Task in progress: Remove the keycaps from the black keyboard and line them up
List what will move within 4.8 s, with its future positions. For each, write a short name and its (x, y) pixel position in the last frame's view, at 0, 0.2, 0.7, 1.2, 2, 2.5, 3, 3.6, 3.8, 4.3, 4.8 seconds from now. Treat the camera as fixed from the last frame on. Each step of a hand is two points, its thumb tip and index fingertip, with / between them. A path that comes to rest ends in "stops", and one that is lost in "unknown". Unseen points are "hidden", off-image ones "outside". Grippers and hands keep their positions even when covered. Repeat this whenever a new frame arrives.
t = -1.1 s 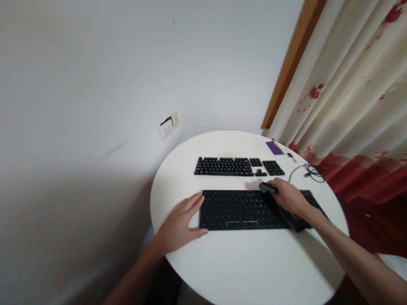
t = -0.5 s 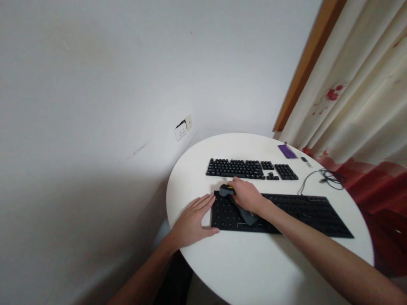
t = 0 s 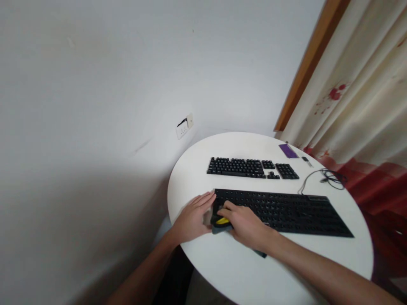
grey and yellow cleaning cloth: (229, 225) (244, 221) (262, 224) (267, 227) (317, 236) (320, 225) (325, 227) (295, 227) (276, 230) (260, 227) (271, 219)
right hand: (233, 226)/(219, 217) (242, 216)/(228, 206) (260, 215)/(247, 207) (269, 224)/(255, 210) (319, 232)/(304, 215) (316, 209)/(309, 198) (321, 210)/(313, 198) (291, 216)/(275, 205) (277, 224)/(264, 217) (269, 229)/(253, 211) (277, 223)/(267, 205)

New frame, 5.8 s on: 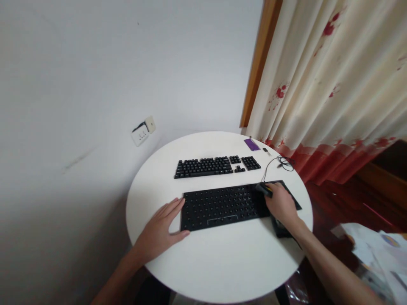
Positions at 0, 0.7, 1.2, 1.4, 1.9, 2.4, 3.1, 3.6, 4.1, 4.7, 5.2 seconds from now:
grey and yellow cleaning cloth: (273, 210) (257, 203) (251, 149) (241, 132) (229, 140) (233, 144) stops
small black keycap: (177, 176) (177, 176) (177, 176) (177, 176) (177, 176) (177, 176) (176, 177) (176, 183) (183, 218) (185, 223) (185, 225)
small black keycap: (182, 176) (182, 176) (182, 176) (182, 176) (182, 176) (182, 176) (180, 177) (179, 184) (194, 213) (191, 222) (192, 224)
left hand: (184, 228)/(184, 200) (181, 230)/(183, 200) (178, 227)/(182, 200) (177, 230)/(182, 201) (179, 232)/(182, 201) (178, 229)/(180, 199) (173, 179)/(176, 176) (174, 184)/(176, 183) (179, 218)/(182, 217) (181, 225)/(185, 225) (183, 226)/(187, 226)
right hand: (268, 193)/(264, 186) (252, 185)/(248, 181) (249, 140)/(253, 134) (243, 127)/(243, 122) (229, 142)/(230, 136) (212, 149)/(210, 148) (181, 180)/(182, 180) (180, 184)/(180, 186) (197, 213)/(193, 213) (194, 223)/(189, 224) (193, 224)/(190, 226)

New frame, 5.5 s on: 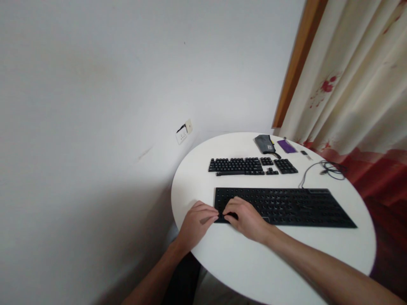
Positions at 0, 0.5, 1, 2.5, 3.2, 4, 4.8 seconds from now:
small black keycap: (218, 175) (218, 175) (218, 175) (215, 183) (230, 212) (231, 215) (232, 215)
black spacebar keycap: (233, 173) (233, 173) (233, 173) (227, 173) (251, 190) stops
left hand: (217, 216)/(220, 217) (217, 218)/(220, 218) (214, 186)/(217, 185) (215, 182)/(216, 183) (232, 212)/(234, 213) (232, 214)/(235, 215) (232, 217)/(235, 219)
right hand: (225, 217)/(223, 218) (225, 218)/(226, 224) (227, 208)/(223, 209) (231, 176)/(231, 175) (257, 194)/(254, 194) stops

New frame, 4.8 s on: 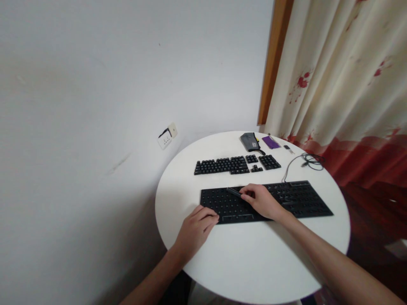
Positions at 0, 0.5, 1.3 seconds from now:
black spacebar keycap: (237, 193) (232, 211) (237, 215)
left hand: (217, 221)/(220, 222) (226, 209)/(229, 205) (228, 214)/(230, 216)
right hand: (242, 196)/(241, 197) (238, 209)/(234, 210) (246, 215)/(242, 216)

